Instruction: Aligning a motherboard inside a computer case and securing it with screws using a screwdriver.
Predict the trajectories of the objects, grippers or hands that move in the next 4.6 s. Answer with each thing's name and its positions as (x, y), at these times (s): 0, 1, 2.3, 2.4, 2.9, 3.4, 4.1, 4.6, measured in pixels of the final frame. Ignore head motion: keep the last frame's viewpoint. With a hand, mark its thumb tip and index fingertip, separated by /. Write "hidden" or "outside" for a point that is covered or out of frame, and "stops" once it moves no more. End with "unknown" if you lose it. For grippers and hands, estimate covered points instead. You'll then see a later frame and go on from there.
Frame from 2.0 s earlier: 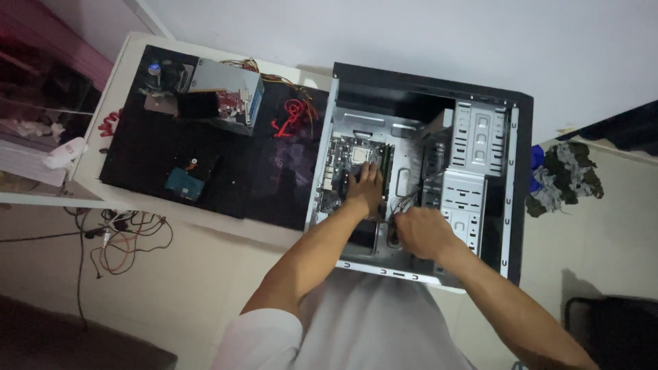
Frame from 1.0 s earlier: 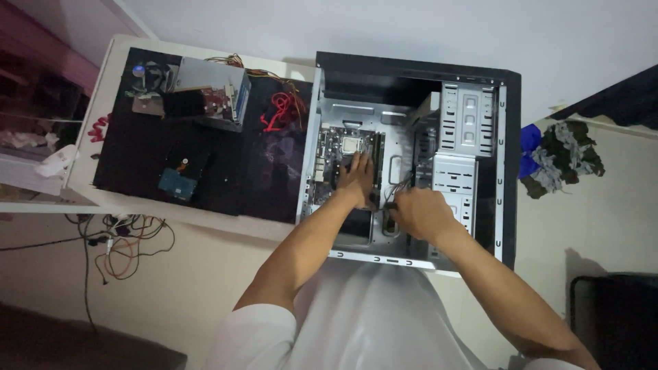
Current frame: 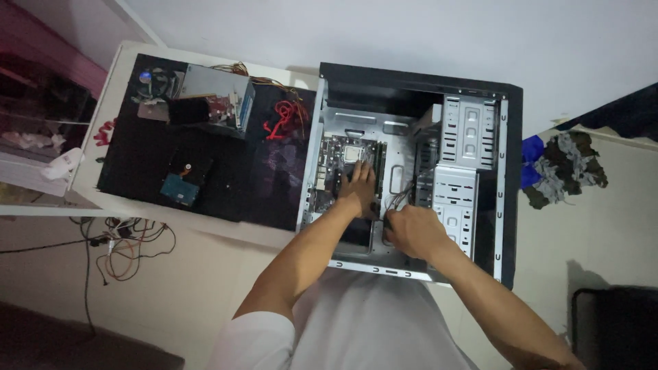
screwdriver with dark green handle: hidden (487, 204) (493, 206) (500, 207) (509, 205) (508, 205) (500, 206) (492, 202)
left hand: (374, 210)/(373, 172) (361, 223)/(369, 173) (204, 181)/(199, 177) (213, 186)/(213, 184) (222, 185)/(222, 186) (222, 189)/(225, 186) (280, 155)/(282, 156) (309, 161)/(312, 159)
right hand: (389, 228)/(395, 225) (491, 218)/(493, 212) (500, 234)/(504, 223) (519, 229)/(503, 226) (525, 231)/(513, 238) (523, 230)/(518, 223) (516, 230)/(510, 223) (506, 222)/(500, 218)

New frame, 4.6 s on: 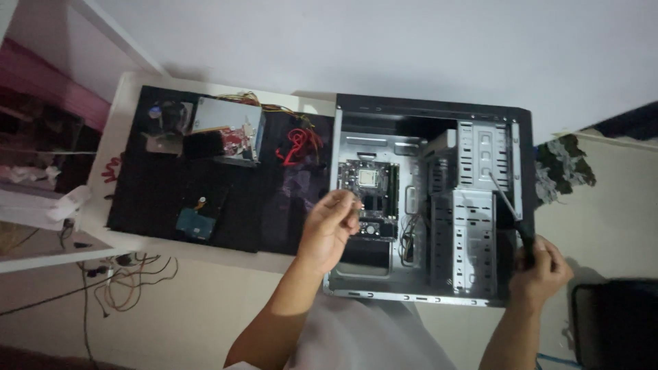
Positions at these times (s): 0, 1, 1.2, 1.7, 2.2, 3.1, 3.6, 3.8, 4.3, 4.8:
screwdriver with dark green handle: (519, 224) (412, 251) (412, 250) (403, 245) (398, 240) (382, 222) (413, 170) (387, 152) (368, 146) (367, 145)
small screw: hidden (361, 225) (362, 223) (356, 219) (353, 214) (335, 189) hidden hidden hidden hidden
left hand: (350, 201)/(351, 197) (359, 219)/(358, 221) (357, 218)/(358, 221) (348, 215)/(349, 216) (348, 211)/(351, 209) (332, 189)/(339, 182) (391, 225)/(389, 228) (408, 227)/(394, 205) (405, 226)/(385, 195) (404, 224)/(390, 195)
right hand: (536, 244)/(529, 239) (438, 262)/(429, 253) (437, 261)/(427, 252) (428, 256)/(417, 249) (424, 252)/(414, 246) (399, 237)/(397, 233) (413, 176)/(424, 163) (383, 156)/(394, 147) (366, 149)/(379, 141) (364, 149)/(376, 141)

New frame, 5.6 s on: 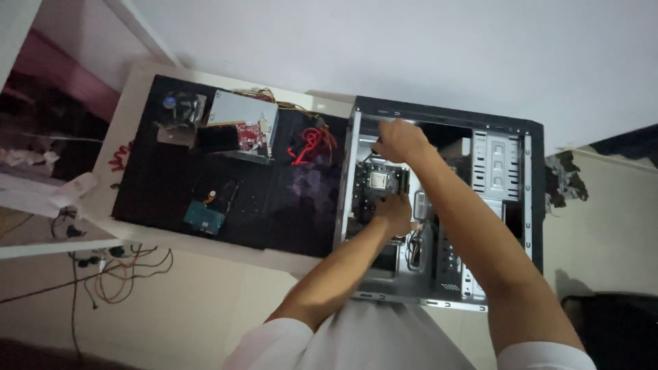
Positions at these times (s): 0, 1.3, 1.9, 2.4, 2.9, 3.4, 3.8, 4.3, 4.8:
right hand: (373, 146)/(386, 137) (372, 149)/(378, 133) (372, 147)/(380, 133) (376, 142)/(381, 133) (376, 146)/(384, 124) (369, 141)/(377, 131) stops

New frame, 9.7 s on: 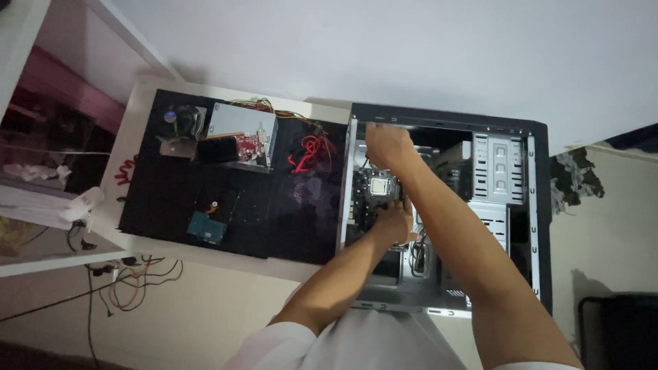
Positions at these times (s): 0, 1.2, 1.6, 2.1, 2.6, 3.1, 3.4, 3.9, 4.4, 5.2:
left hand: (411, 235)/(406, 203) (419, 236)/(408, 197) (418, 232)/(407, 194) (418, 234)/(406, 196) (406, 225)/(408, 195) (400, 227)/(409, 193) (406, 238)/(407, 193) (410, 238)/(406, 194) (414, 245)/(405, 201) (414, 243)/(407, 196)

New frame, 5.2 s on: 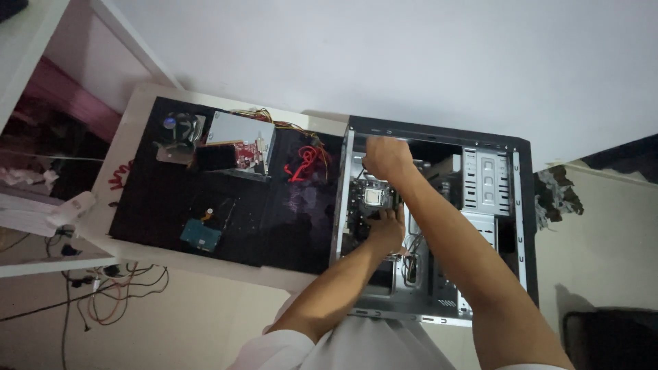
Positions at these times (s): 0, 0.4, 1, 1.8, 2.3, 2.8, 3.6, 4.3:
left hand: (408, 252)/(401, 206) (405, 244)/(402, 206) (404, 248)/(398, 211) (393, 242)/(398, 212) (406, 256)/(402, 207) (403, 241)/(403, 205) (406, 252)/(402, 207) (406, 255)/(401, 207)

